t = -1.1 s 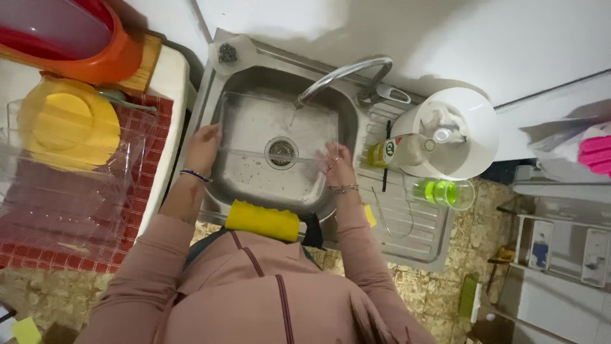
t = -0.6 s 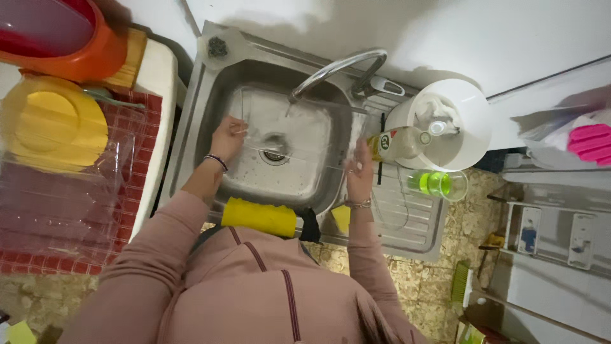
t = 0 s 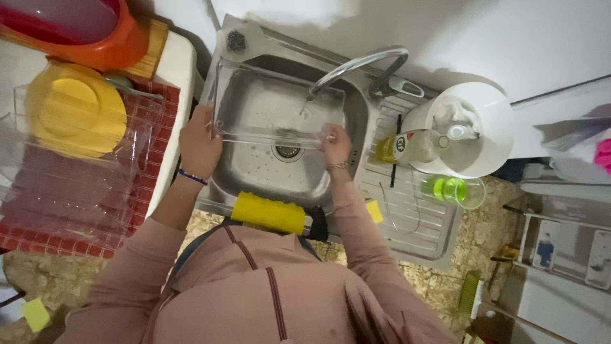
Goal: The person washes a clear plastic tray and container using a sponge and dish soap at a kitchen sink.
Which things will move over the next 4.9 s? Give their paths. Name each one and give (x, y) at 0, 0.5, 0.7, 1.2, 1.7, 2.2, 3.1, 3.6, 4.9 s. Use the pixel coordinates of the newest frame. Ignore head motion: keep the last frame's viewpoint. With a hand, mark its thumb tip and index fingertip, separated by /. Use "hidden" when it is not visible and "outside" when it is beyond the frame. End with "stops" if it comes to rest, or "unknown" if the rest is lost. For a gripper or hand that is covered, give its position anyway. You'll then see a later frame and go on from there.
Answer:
clear rectangular plastic tray: (277, 110) (283, 133) (290, 135) (296, 138) (282, 142) (179, 132) (51, 235) (63, 233) (68, 237)
left hand: (213, 131)/(214, 115) (239, 129)/(219, 117) (247, 138)/(227, 121) (257, 123)/(239, 119) (244, 138)/(221, 120) (74, 149)/(39, 122) outside outside outside
right hand: (324, 138)/(327, 124) (333, 149)/(331, 144) (346, 139)/(345, 143) (338, 154)/(349, 173) (329, 160)/(346, 171) (248, 175)/(267, 165) (92, 267)/(115, 255) (74, 268)/(121, 248) (287, 221)/(287, 222)

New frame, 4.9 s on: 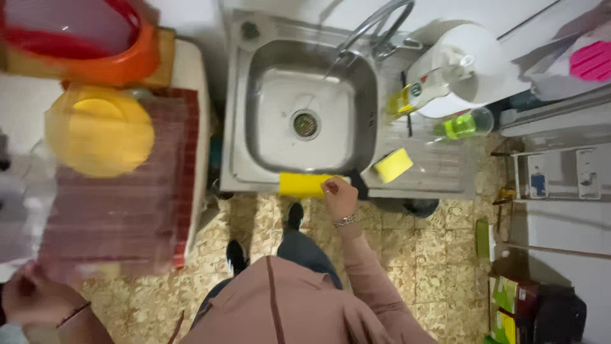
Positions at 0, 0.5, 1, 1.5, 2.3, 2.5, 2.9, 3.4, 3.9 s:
left hand: (35, 266)/(41, 266) (309, 84)/(319, 97) (330, 80)/(330, 89) (307, 94)/(301, 105) (286, 144)/(288, 144) (294, 122)/(294, 122) (300, 110)/(304, 116) (296, 133)/(298, 138) (306, 122)/(308, 125)
right hand: (323, 189)/(324, 189) (327, 86)/(321, 78) (308, 83)/(303, 85) (297, 94)/(294, 96) (325, 76)/(325, 70) (312, 96)/(313, 103) (352, 95)/(370, 77) (358, 95)/(374, 80) (308, 102)/(305, 102)

